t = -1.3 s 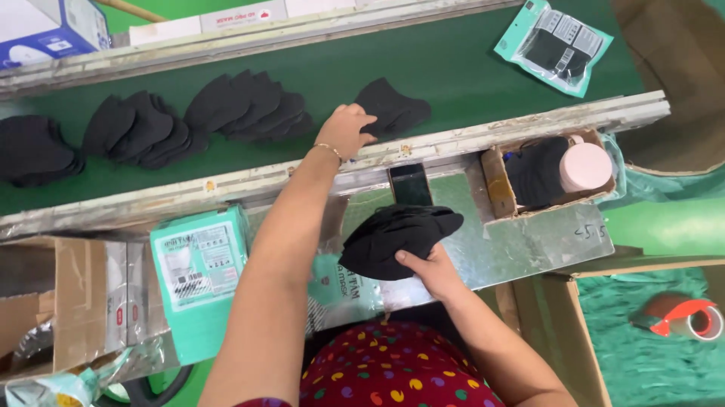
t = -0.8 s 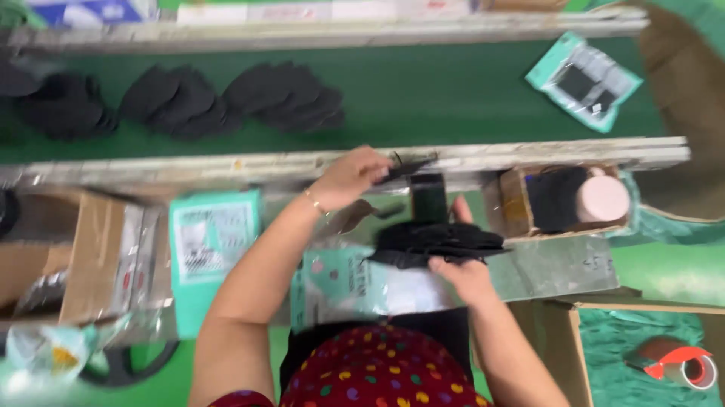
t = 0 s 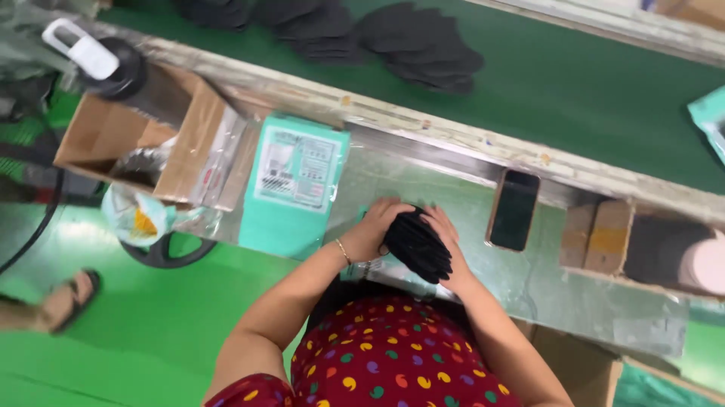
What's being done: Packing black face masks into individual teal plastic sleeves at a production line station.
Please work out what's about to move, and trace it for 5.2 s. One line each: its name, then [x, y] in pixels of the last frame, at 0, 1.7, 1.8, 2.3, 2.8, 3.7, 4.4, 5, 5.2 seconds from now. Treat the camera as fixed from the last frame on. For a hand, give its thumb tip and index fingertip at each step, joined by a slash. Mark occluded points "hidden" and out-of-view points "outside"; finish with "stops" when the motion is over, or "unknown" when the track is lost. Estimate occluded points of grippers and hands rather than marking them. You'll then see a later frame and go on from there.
stack of black face masks: [418, 244] [442, 264] [441, 271] [424, 244] [433, 244] [445, 234] [449, 263] [463, 274] [490, 250]
teal plastic sleeve: [299, 167] [299, 167] [299, 167] [308, 179] [331, 184] [402, 245] [439, 261] [463, 271] [499, 253]
left hand: [389, 242]/[409, 209] [412, 266]/[404, 224] [403, 266]/[412, 227] [315, 146]/[313, 132] [342, 177]/[344, 172] [425, 211]/[422, 210] [464, 242]/[459, 236] [482, 250]/[478, 244] [510, 222]/[503, 218]
right hand: [415, 258]/[422, 223] [448, 290]/[444, 265] [439, 270]/[440, 247] [423, 248]/[434, 215] [432, 251]/[434, 233] [435, 255]/[433, 240] [459, 248]/[467, 233] [478, 255]/[476, 249] [512, 251]/[510, 248]

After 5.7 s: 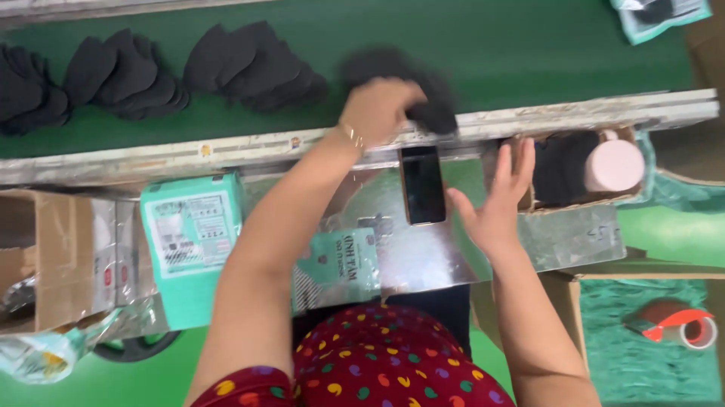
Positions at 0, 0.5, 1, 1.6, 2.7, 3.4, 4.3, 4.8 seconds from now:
stack of black face masks: [406, 86] [357, 215] [361, 232] [348, 231] [362, 228] [346, 218] [306, 248] [324, 244]
teal plastic sleeve: [193, 230] [193, 230] [193, 230] [193, 230] [193, 230] [217, 213] [301, 243] [324, 240]
left hand: [402, 116]/[420, 97] [357, 261]/[337, 188] [213, 189]/[203, 178] [164, 290]/[168, 282] [192, 263]/[178, 255] [261, 212]/[265, 203] [334, 213]/[338, 212] [346, 223]/[342, 218]
right hand: [457, 186]/[494, 145] [364, 231]/[375, 186] [373, 234]/[359, 224] [359, 237]/[347, 221] [375, 231]/[363, 217] [361, 249]/[354, 225] [339, 243]/[336, 237] [355, 225]/[356, 202]

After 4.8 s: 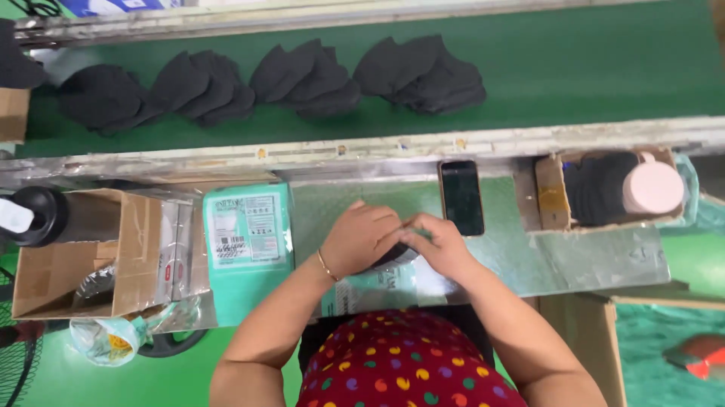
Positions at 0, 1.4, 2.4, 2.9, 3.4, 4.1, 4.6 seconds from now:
stack of black face masks: [391, 251] [644, 59] hidden hidden hidden hidden hidden
stack of black face masks: [421, 74] [424, 231] [395, 249] [388, 220] [403, 216] [388, 238] [356, 259]
teal plastic sleeve: [387, 249] [637, 54] hidden hidden hidden hidden hidden
teal plastic sleeve: [247, 228] [247, 228] [255, 233] [299, 233] [310, 239] [319, 266] [336, 267]
left hand: [399, 237]/[395, 232] [398, 251]/[399, 198] [263, 200]/[257, 195] [336, 261]/[346, 252] [338, 265]/[348, 256] [342, 233]/[335, 217] [358, 230]/[353, 235]
right hand: [402, 241]/[404, 219] [431, 239]/[433, 212] [396, 250]/[391, 232] [380, 236]/[389, 211] [394, 229]/[397, 213] [380, 267]/[375, 245] [383, 265]/[377, 257]

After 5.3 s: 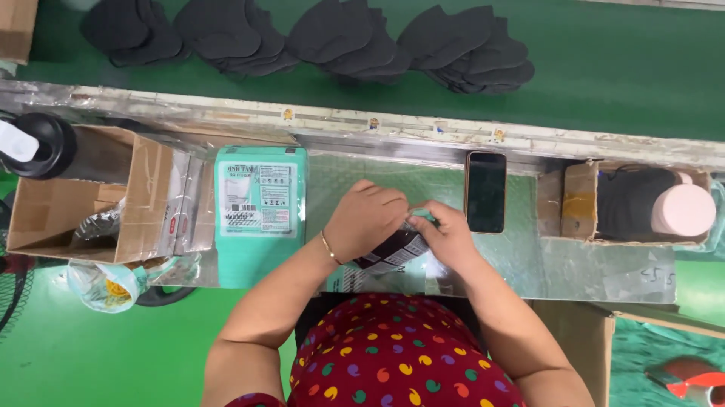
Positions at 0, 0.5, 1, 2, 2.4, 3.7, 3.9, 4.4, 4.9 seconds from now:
stack of black face masks: [391, 243] [410, 207] [716, 91] hidden hidden hidden hidden hidden hidden
stack of black face masks: [467, 51] [467, 51] [476, 49] [414, 233] [415, 232] [386, 232] [359, 260] [363, 270] [378, 276]
teal plastic sleeve: [391, 242] [421, 207] [716, 88] hidden hidden hidden hidden hidden hidden
teal plastic sleeve: [259, 197] [259, 197] [259, 197] [259, 197] [267, 202] [325, 263] [361, 270] [368, 265] [385, 269]
left hand: [402, 217]/[400, 215] [401, 181]/[404, 165] [479, 77]/[486, 51] [343, 213]/[349, 191] [285, 167]/[278, 161] [369, 214]/[364, 216] [386, 242]/[390, 241] [376, 245]/[371, 230] [368, 249]/[366, 234]
right hand: [413, 219]/[413, 213] [464, 207]/[465, 206] [499, 217]/[493, 210] [413, 243]/[415, 226] [403, 241]/[397, 222] [400, 250]/[392, 236] [383, 266]/[379, 256] [400, 259]/[397, 253] [389, 270]/[384, 230]

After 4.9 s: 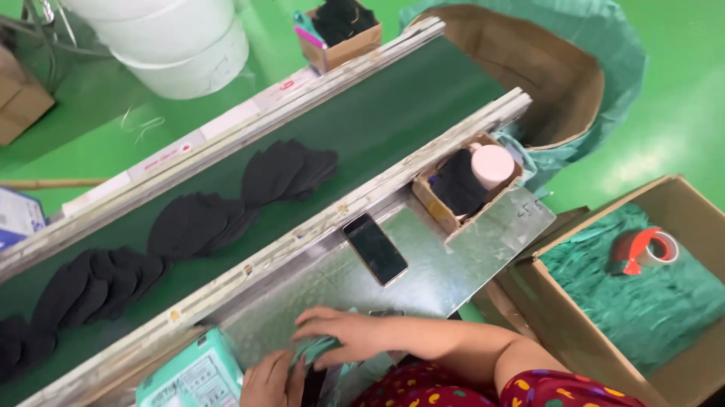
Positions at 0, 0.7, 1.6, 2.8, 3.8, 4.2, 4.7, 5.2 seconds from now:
stack of black face masks: [314, 382] [319, 382] [279, 383] [438, 91] [438, 91] [438, 91] hidden hidden
stack of black face masks: [289, 172] [289, 172] [289, 172] [308, 181] [311, 344] [331, 325] [322, 345] [324, 333]
teal plastic sleeve: [312, 371] [313, 368] [289, 384] [429, 88] [429, 88] [429, 88] hidden hidden
teal plastic sleeve: [190, 382] [190, 382] [190, 382] hidden hidden hidden outside outside
left hand: [302, 364]/[292, 353] [302, 361]/[293, 359] [282, 374]/[279, 361] [290, 208]/[286, 180] [279, 332]/[292, 315] unknown
right hand: [322, 369]/[296, 338] [317, 376]/[299, 356] [316, 358]/[321, 343] [364, 289]/[373, 248] [333, 368]/[315, 325] [342, 327]/[327, 316] [316, 355]/[298, 342] [333, 342]/[320, 327]

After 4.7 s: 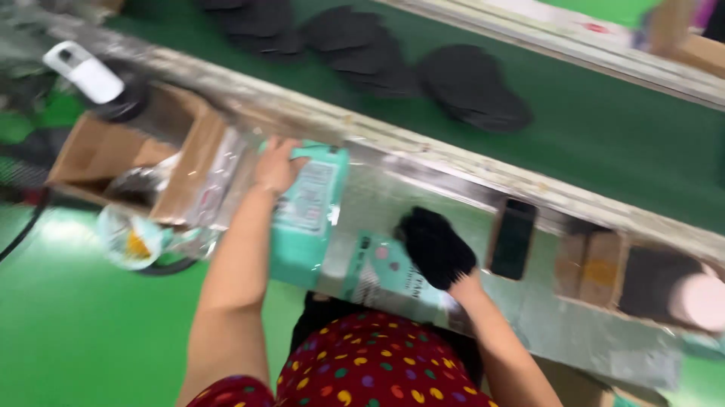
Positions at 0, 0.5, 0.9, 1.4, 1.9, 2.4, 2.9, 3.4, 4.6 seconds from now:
stack of black face masks: [437, 248] [441, 240] [471, 206] [466, 226] [425, 254] [428, 255] [433, 253] [441, 242] outside
stack of black face masks: [476, 88] [476, 88] [476, 88] [476, 88] [476, 88] [476, 88] [476, 88] [476, 88] [450, 209]
teal plastic sleeve: [304, 192] [300, 178] [389, 170] [409, 212] [423, 246] [436, 249] [446, 249] [455, 239] outside
left hand: [307, 161]/[300, 144] [310, 151]/[306, 143] [396, 215]/[405, 209] [418, 213]/[427, 202] [445, 234]/[448, 232] [439, 237]/[434, 232] [440, 235]/[437, 224] [444, 219]/[440, 211] [416, 255]/[417, 181]
right hand: [420, 247]/[416, 226] [436, 250]/[437, 231] [450, 225]/[454, 207] [433, 244]/[438, 226] [419, 269]/[417, 260] [440, 241]/[445, 238] [445, 241]/[447, 234] [461, 238]/[466, 235] [416, 241]/[479, 195]

